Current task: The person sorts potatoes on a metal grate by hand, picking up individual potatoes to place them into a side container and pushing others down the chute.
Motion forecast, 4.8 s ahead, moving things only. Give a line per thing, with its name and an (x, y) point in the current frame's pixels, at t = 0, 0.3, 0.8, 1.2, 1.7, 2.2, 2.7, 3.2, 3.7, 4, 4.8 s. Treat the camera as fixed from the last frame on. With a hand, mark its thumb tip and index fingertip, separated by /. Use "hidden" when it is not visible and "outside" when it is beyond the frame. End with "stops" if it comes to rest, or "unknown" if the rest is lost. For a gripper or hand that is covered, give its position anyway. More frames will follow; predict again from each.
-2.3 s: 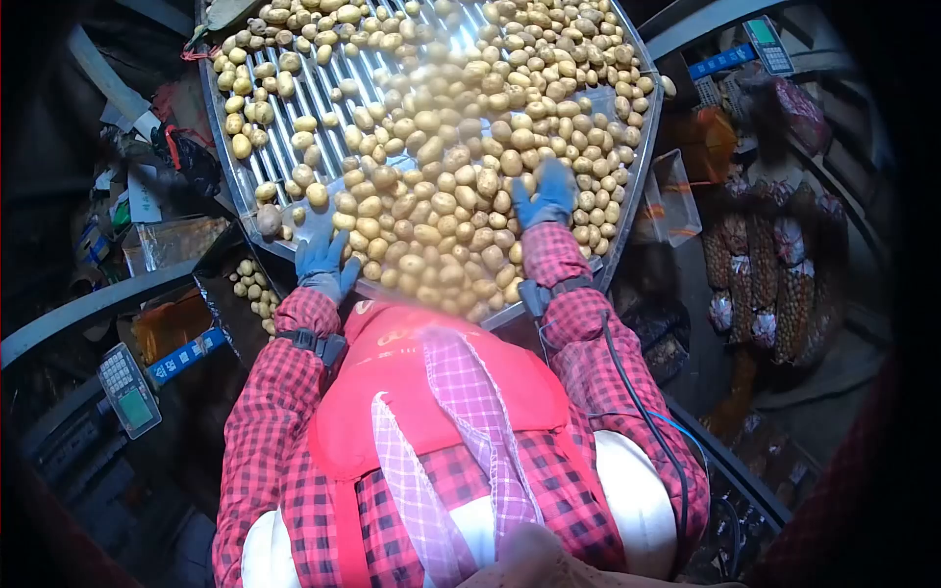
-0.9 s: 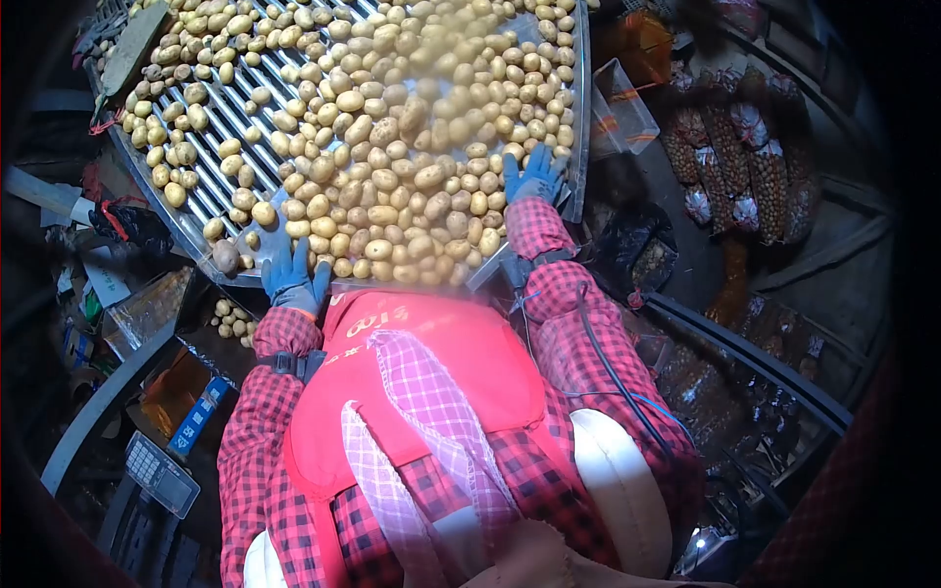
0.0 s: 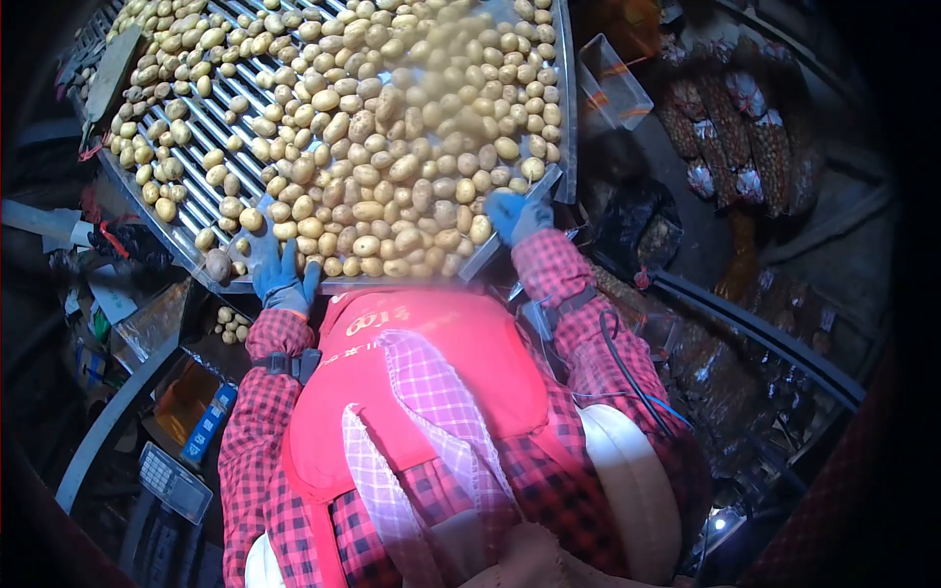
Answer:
oval yellow potato: hidden hidden (330, 252) (271, 289) stops
metal divider bar: (501, 234) (501, 234) (501, 234) (501, 234) (501, 234) (501, 234) (501, 234) (501, 234) (517, 220) (517, 219) (551, 88)
pile of yellow potatoes: (404, 169) (404, 169) (404, 169) (373, 140) (357, 122) (399, 144) (405, 164) (408, 161) (400, 169) stops
left hand: (316, 266)/(291, 239) (314, 267)/(291, 241) (282, 224)/(328, 210) (250, 259)/(267, 268) (254, 268)/(280, 269) (254, 268)/(278, 271) (252, 269)/(277, 269) stops
right hand: (487, 212)/(494, 192) (475, 226)/(477, 214) (353, 249)/(347, 212) (403, 151)/(414, 138) (332, 76)/(331, 53) (453, 4)/outside (513, 47)/(539, 41) (519, 102)/(549, 100) (512, 207)/(535, 209) (502, 209)/(536, 201) (537, 90)/(546, 67)

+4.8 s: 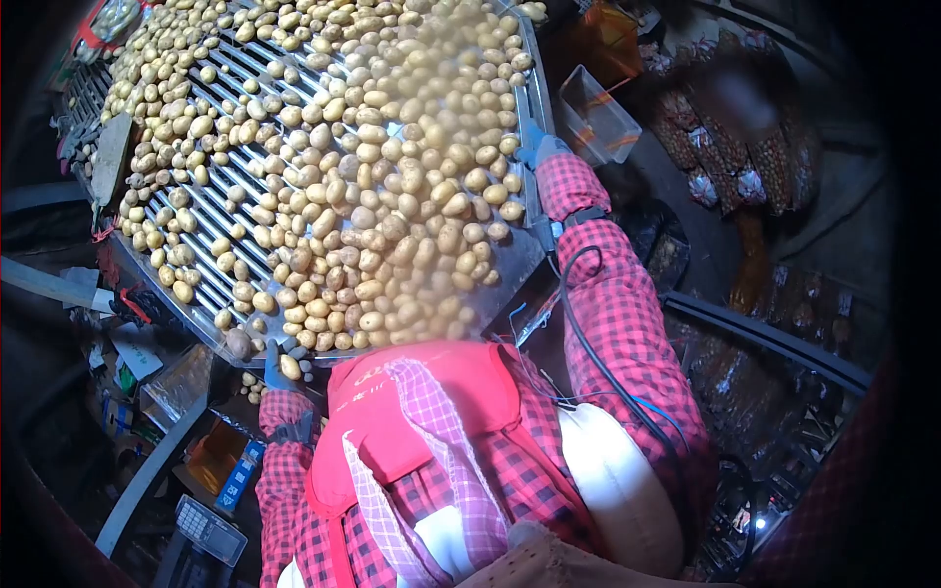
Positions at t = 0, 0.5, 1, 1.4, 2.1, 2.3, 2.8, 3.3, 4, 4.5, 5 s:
metal divider bar: (526, 150) (522, 129) (527, 162) stops
plump pale potato: hidden hidden (515, 146) (534, 198) (457, 234) (438, 257) (481, 253) (451, 186) hidden hidden hidden
right hand: (516, 150)/(523, 122) (488, 145)/(504, 129) (497, 145)/(504, 145) (542, 194)/(536, 183) (467, 229)/(450, 210) (442, 254)/(436, 231) (491, 239)/(472, 224) (426, 188)/(432, 168) (387, 299)/(392, 265) (455, 307)/(451, 287) (509, 193)/(521, 176)

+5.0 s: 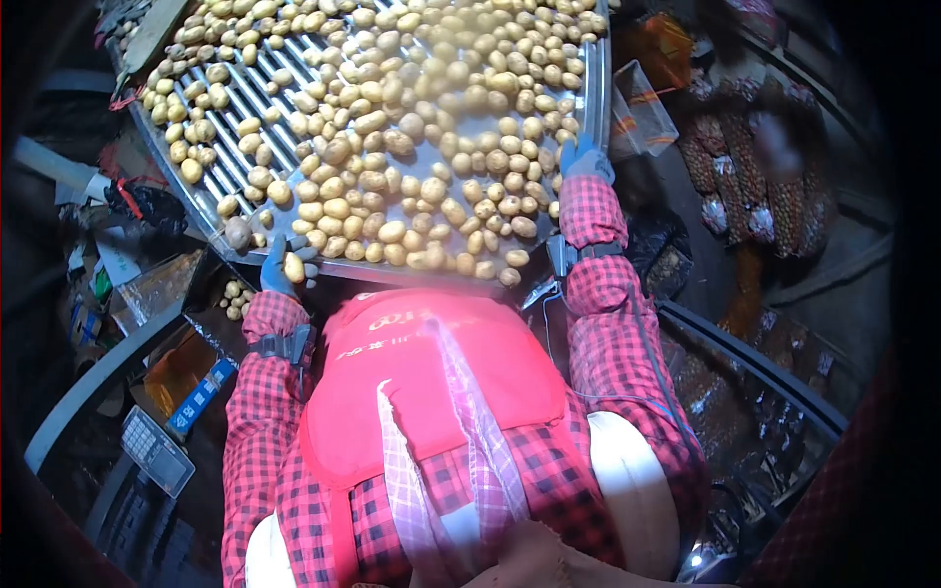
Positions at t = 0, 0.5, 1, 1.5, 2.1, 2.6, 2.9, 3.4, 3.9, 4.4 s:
oval yellow potato: (294, 266) (297, 266) hidden hidden (243, 350) hidden hidden hidden hidden hidden
blemished brownish potato: hidden (578, 192) (578, 192) (576, 193) (549, 206) (489, 217) (545, 226) (578, 196) stops
pile of yellow potatoes: (434, 176) (426, 185) (440, 180) (460, 187) (459, 179) (458, 177) (479, 179) (479, 178) (471, 183) (449, 189)
left hand: (276, 235)/(303, 239) (278, 238)/(302, 238) (324, 185)/(316, 157) (359, 220)/(361, 200) (217, 337)/(223, 334) (379, 252)/(355, 210) (406, 219)/(396, 185) (317, 220)/(306, 211) stops
right hand: (562, 141)/(574, 131) (453, 207)/(448, 175) (554, 255)/(560, 243) (547, 191)/(551, 184) (550, 199)/(534, 190) (471, 218)/(465, 217) (554, 198)/(527, 199) (512, 193)/(509, 179) (528, 134)/(536, 124) (461, 152)/(461, 150)

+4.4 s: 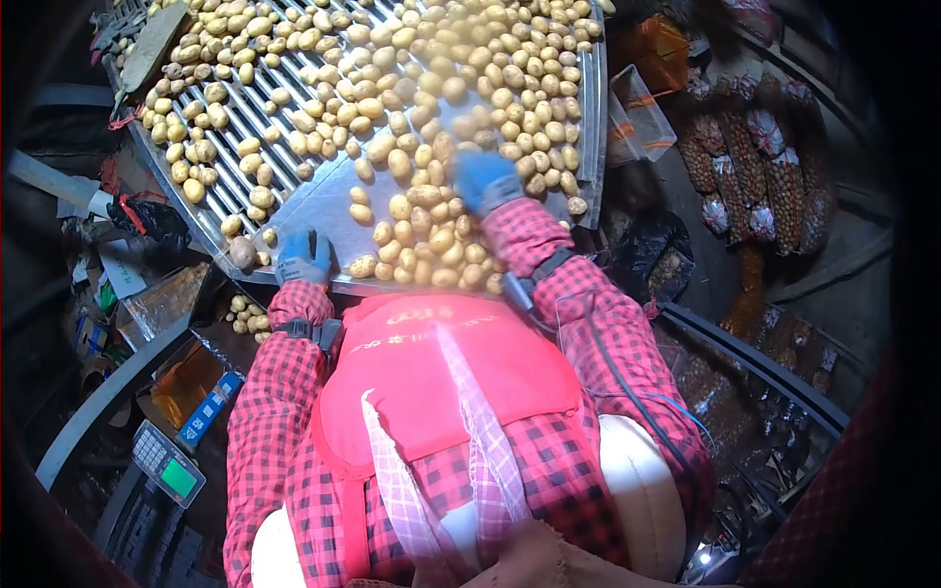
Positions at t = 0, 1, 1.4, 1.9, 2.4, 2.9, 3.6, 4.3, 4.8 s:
elongated yellow potato: hidden (347, 250) (348, 249) (327, 229) stops
small yellow potato: hidden (350, 215) (366, 231) (344, 237) stops
pile of yellow potatoes: (448, 206) (453, 138) (453, 138) (447, 177) (462, 185) (441, 180) (471, 173) (427, 168) (419, 161)
left hand: (323, 237)/(311, 232) (336, 200)/(362, 198) (330, 199)/(366, 201) (316, 210)/(349, 206) (314, 213)/(334, 222) (311, 206)/(345, 210) stops
right hand: (459, 169)/(460, 167) (365, 202)/(361, 179) (352, 175)/(345, 156) (434, 117)/(436, 89) (514, 52)/(535, 33) (418, 88)/(415, 80) (601, 75)/(598, 76) (427, 62)/(440, 57) (346, 98)/(346, 63)

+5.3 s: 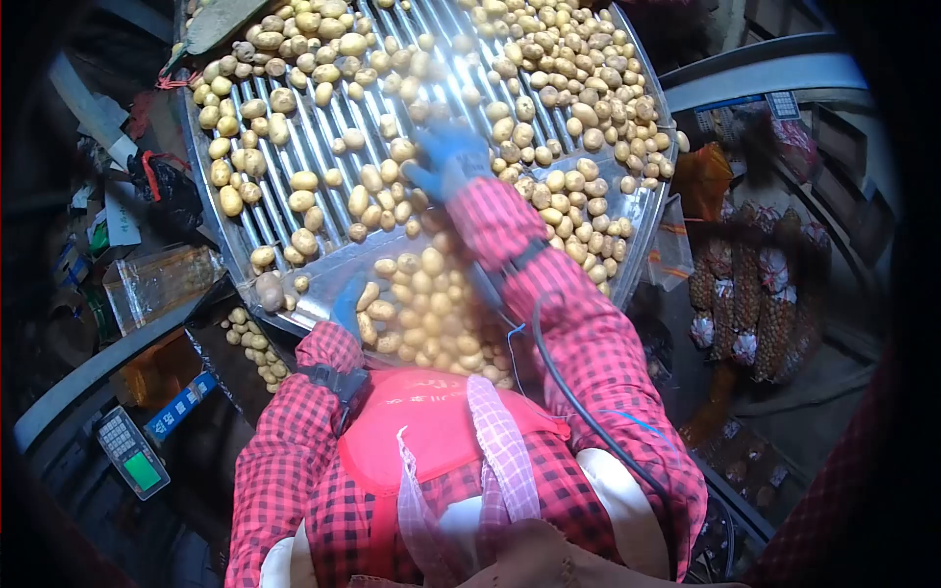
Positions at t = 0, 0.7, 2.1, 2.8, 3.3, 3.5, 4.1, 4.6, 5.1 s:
elongated yellow potato: (368, 295) (366, 297) (367, 295) (366, 293) (255, 387) hidden hidden hidden hidden
small yellow potato: (382, 310) (380, 311) (381, 307) (381, 307) (272, 387) hidden hidden hidden hidden
elongated yellow potato: (366, 328) (366, 328) (365, 325) (367, 325) (273, 406) hidden hidden hidden hidden
round tan potato: hidden hidden hidden hidden hidden hidden hidden (364, 308) (395, 291)
pile of yellow potatoes: (456, 272) (462, 278) (483, 274) (475, 286) (477, 276) (477, 272) (507, 269) (479, 276) (503, 274)
left hand: (358, 279)/(383, 281) (361, 270)/(383, 270) (357, 273)/(378, 268) (356, 275)/(373, 267) (246, 369)/(273, 358) (239, 356)/(227, 355) (446, 336)/(464, 321) (348, 304)/(368, 292) (426, 340)/(425, 316)
right hand: (409, 169)/(419, 140) (547, 172)/(563, 157) (467, 259)/(464, 253) (495, 251)/(518, 222) (501, 294)/(518, 265) (453, 327)/(455, 303) (541, 366)/(549, 353) (577, 298)/(601, 285) (536, 364)/(542, 347)

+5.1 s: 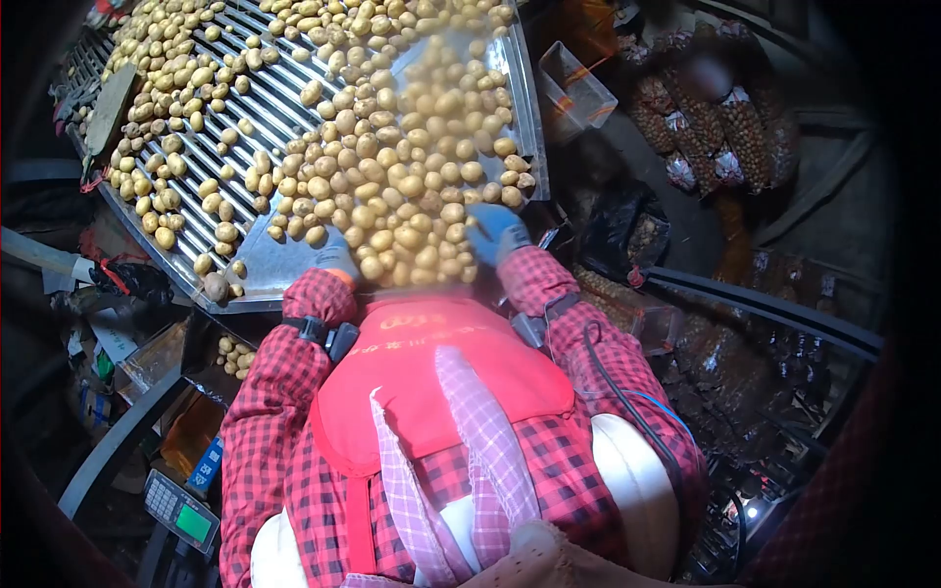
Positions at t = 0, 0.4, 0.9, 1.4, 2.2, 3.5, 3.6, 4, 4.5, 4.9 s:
pile of yellow potatoes: (412, 176) (420, 171) (403, 167) (393, 172) (387, 211) (416, 181) (414, 182) (421, 176) (413, 182) (412, 179)
left hand: (365, 265)/(356, 246) (325, 220)/(319, 204) (293, 186)/(271, 169) (330, 183)/(297, 157) (270, 250)/(258, 241) (268, 256)/(256, 248) stops
right hand: (466, 227)/(466, 210) (521, 170)/(518, 171) (440, 80)/(464, 53) (408, 116)/(416, 95) (299, 125)/(302, 104) (375, 236)/(371, 213) (362, 254)/(348, 226) (431, 227)/(435, 203) (383, 185)/(384, 157) (352, 209)/(345, 189)

